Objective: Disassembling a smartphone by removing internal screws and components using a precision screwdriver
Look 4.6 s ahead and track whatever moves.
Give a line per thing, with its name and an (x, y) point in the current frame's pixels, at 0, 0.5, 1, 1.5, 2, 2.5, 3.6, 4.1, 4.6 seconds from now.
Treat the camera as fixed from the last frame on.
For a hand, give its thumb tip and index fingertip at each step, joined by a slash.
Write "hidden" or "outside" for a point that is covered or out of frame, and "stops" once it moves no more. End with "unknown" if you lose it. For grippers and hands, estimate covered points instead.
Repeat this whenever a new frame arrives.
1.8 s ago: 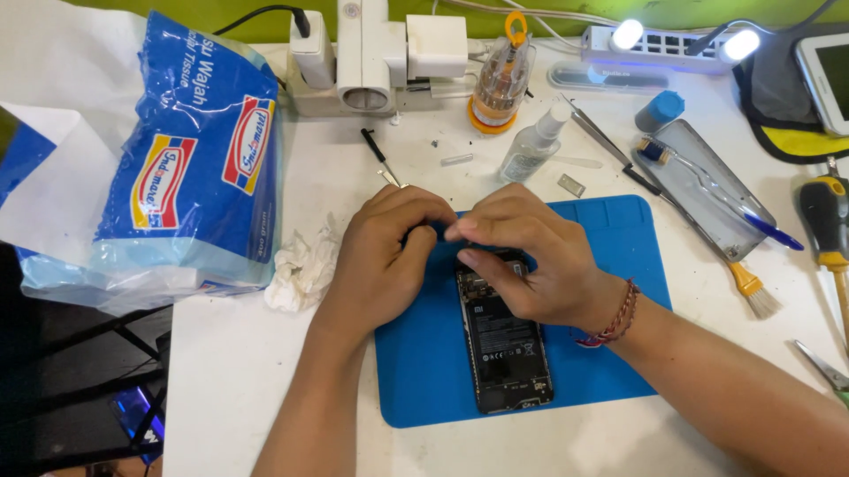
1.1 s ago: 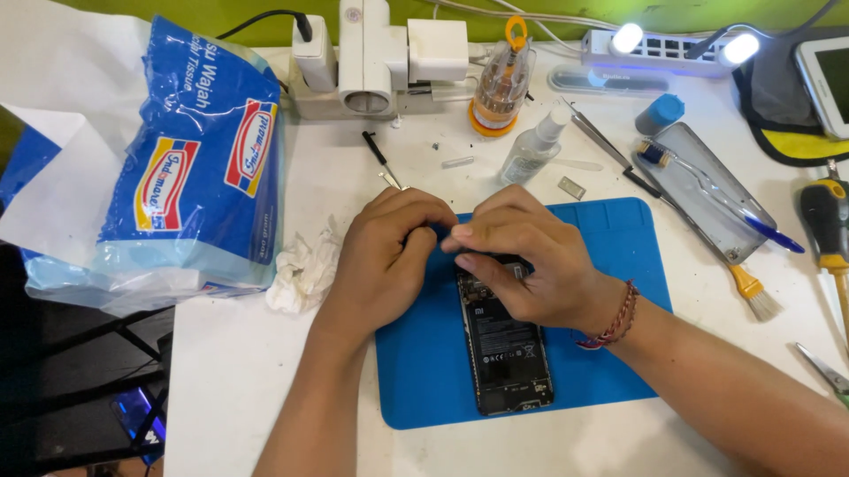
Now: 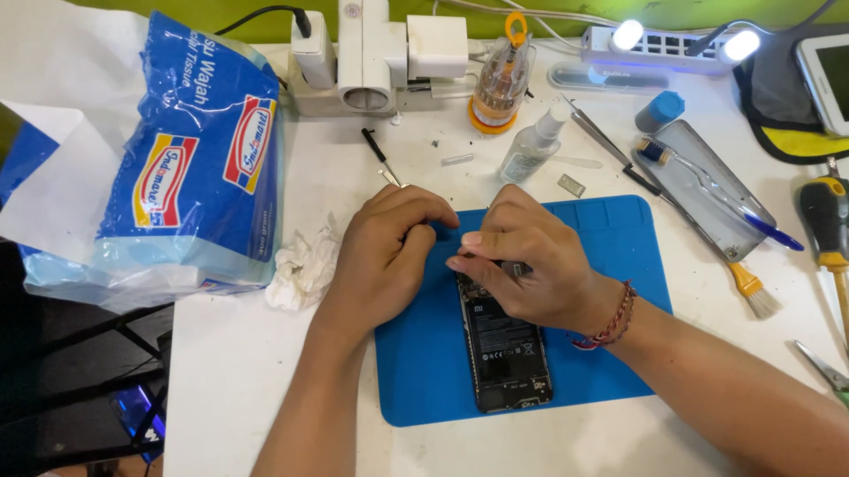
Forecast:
thin metal precision screwdriver: (464, 254) (474, 248) (469, 255) (478, 251) (487, 247) (496, 242) hidden hidden hidden
left hand: (422, 224)/(459, 227) (427, 234)/(457, 229) (427, 234)/(457, 227) (428, 231)/(457, 229) (428, 230)/(459, 230) (423, 230)/(459, 228) (468, 267)/(470, 234) (469, 266)/(471, 233) (471, 260)/(472, 235)
right hand: (457, 256)/(459, 240) (460, 260)/(471, 233) (454, 260)/(460, 239) (461, 253)/(463, 233) (454, 251)/(446, 235) (498, 230)/(512, 200) (563, 228)/(556, 233) (515, 275)/(515, 259) (536, 248)/(525, 238)

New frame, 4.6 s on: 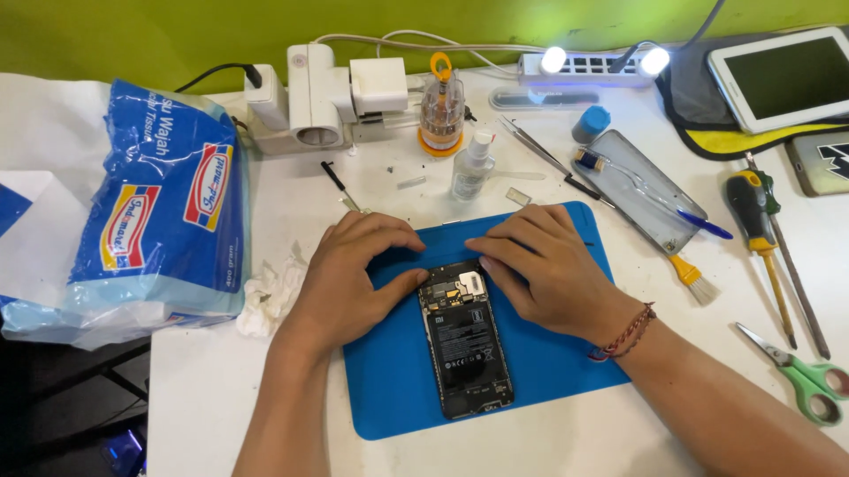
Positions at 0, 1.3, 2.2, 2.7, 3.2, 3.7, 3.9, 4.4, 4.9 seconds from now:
opened black smartphone: (466, 339) (466, 339) (466, 339) (452, 342) (452, 315) (455, 307) (454, 307) (470, 284) (451, 277)
left hand: (425, 273)/(423, 250) (444, 293)/(425, 254) (423, 254)/(405, 250) (406, 238)/(394, 254) (388, 236)/(386, 253) (393, 236)/(393, 246) (392, 237)/(393, 249) (403, 263)/(404, 263) (415, 262)/(401, 289)
right hand: (482, 256)/(472, 248) (458, 283)/(450, 251) (494, 236)/(493, 238) (424, 397)/(487, 310) (468, 367)/(458, 280) (471, 362)/(462, 278) (475, 360)/(457, 281) (474, 331)/(480, 231) (465, 331)/(486, 225)

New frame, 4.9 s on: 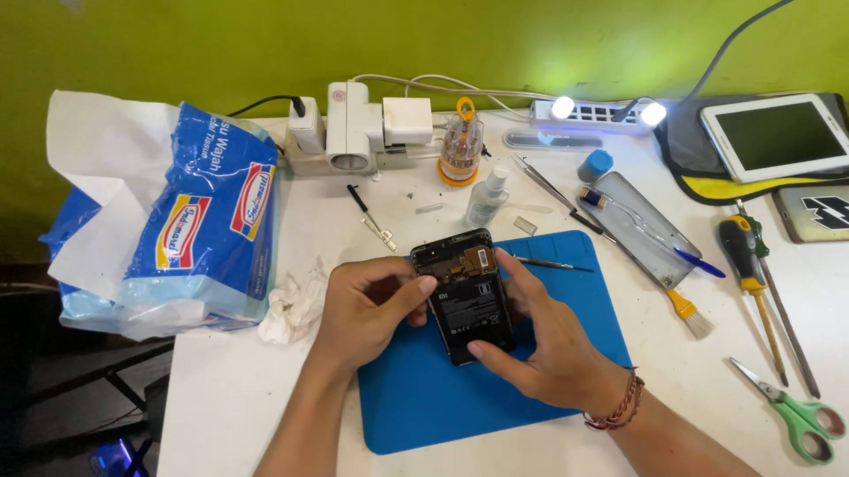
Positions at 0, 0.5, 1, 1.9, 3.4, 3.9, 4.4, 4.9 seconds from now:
opened black smartphone: (464, 297) (469, 304) (468, 308) (470, 314) (471, 352) stops
left hand: (433, 280)/(418, 305) (440, 281)/(435, 298) (441, 279)/(439, 294) (444, 285)/(428, 310) (452, 325)/(457, 312) (454, 332)/(462, 313) (385, 245)/(389, 242) (393, 257)/(404, 251)
right hand: (475, 349)/(499, 250) (492, 316)/(502, 254) (489, 320)/(498, 259) (490, 319)/(497, 263) (489, 345)/(488, 275) (489, 345)/(496, 276) (486, 334)/(481, 272) (496, 310)/(493, 280)

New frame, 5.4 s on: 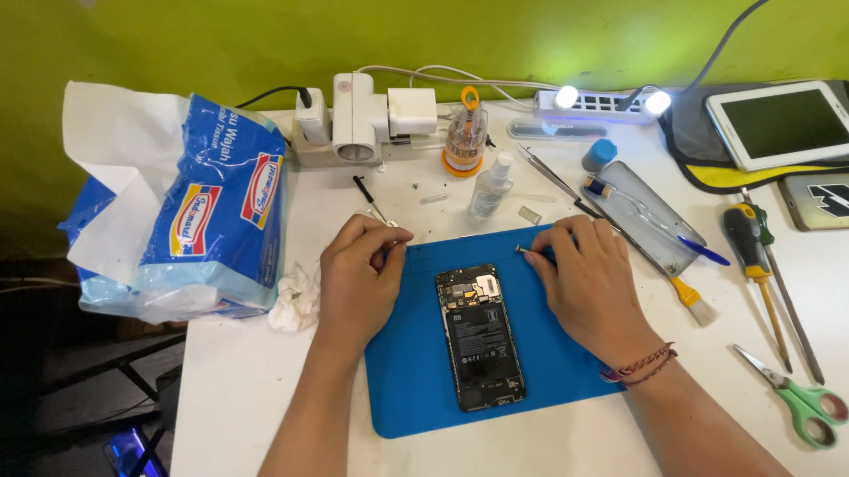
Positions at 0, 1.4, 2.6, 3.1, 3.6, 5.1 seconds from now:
thin metal precision screwdriver: (545, 253) (484, 244) (470, 256) (472, 254) (475, 253) (476, 261)
left hand: (400, 245)/(411, 236) (405, 244)/(417, 234) (392, 243)/(408, 233) (420, 247)/(421, 238) (421, 251)/(421, 244) (426, 254)/(426, 246)
right hand: (528, 252)/(542, 251) (508, 252)/(504, 245) (497, 258)/(489, 253) (501, 259)/(497, 255) stops

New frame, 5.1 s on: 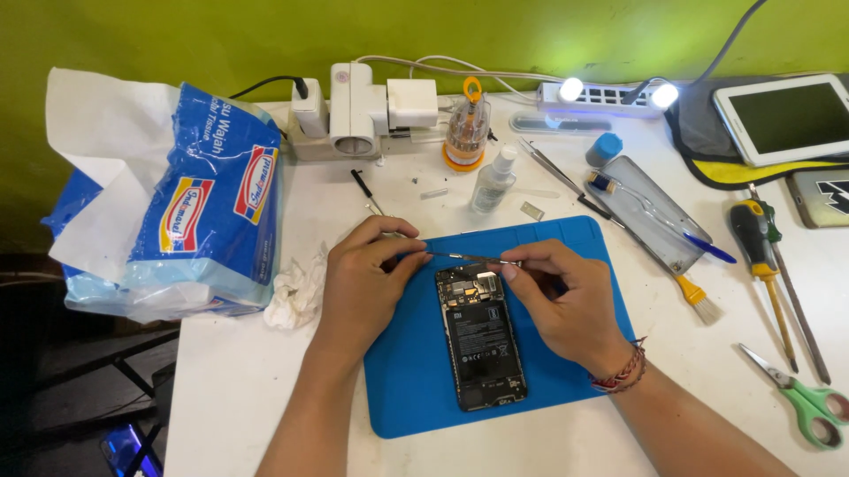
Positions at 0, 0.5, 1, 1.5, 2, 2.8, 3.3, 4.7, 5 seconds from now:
thin metal precision screwdriver: (478, 258) (476, 259) (476, 258) (474, 259) (471, 256) (481, 255) (512, 240) (489, 236) (486, 239)
left hand: (425, 251)/(426, 243) (428, 252)/(427, 248) (425, 252)/(428, 248) (424, 252)/(429, 249) (428, 253)/(428, 238) (438, 260)/(430, 236) (444, 267)/(440, 258) (450, 274)/(448, 268) (450, 272)/(451, 266)
right hand: (507, 259)/(502, 256) (506, 259)/(499, 254) (505, 259)/(498, 256) (503, 261)/(496, 258) (505, 261)/(499, 255) (515, 256)/(511, 251) (543, 246)/(542, 239) (505, 215)/(507, 214) (498, 220)/(501, 219)

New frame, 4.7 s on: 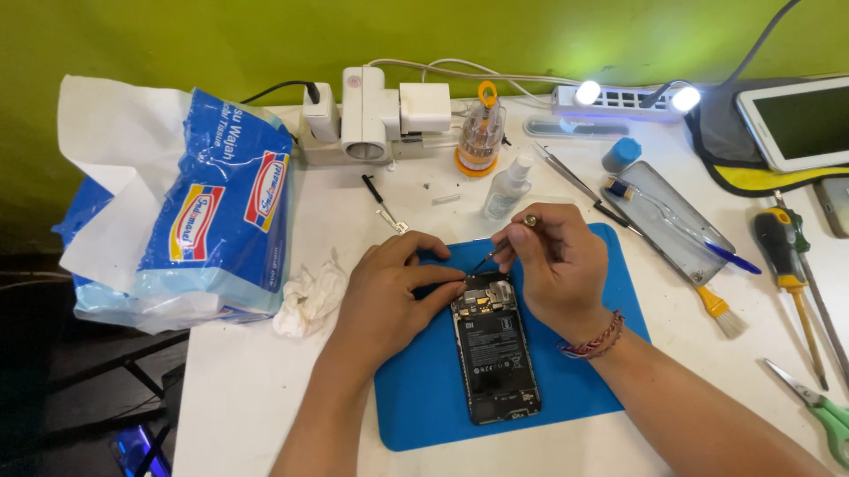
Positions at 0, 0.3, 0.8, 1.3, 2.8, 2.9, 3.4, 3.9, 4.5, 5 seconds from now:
thin metal precision screwdriver: (503, 245) (499, 248) (495, 251) (485, 255) (481, 257) stops
right hand: (520, 224)/(521, 222) (513, 229)/(515, 227) (508, 231)/(510, 231) (493, 239)/(492, 217) (475, 249)/(475, 227) (472, 249)/(467, 229) stops

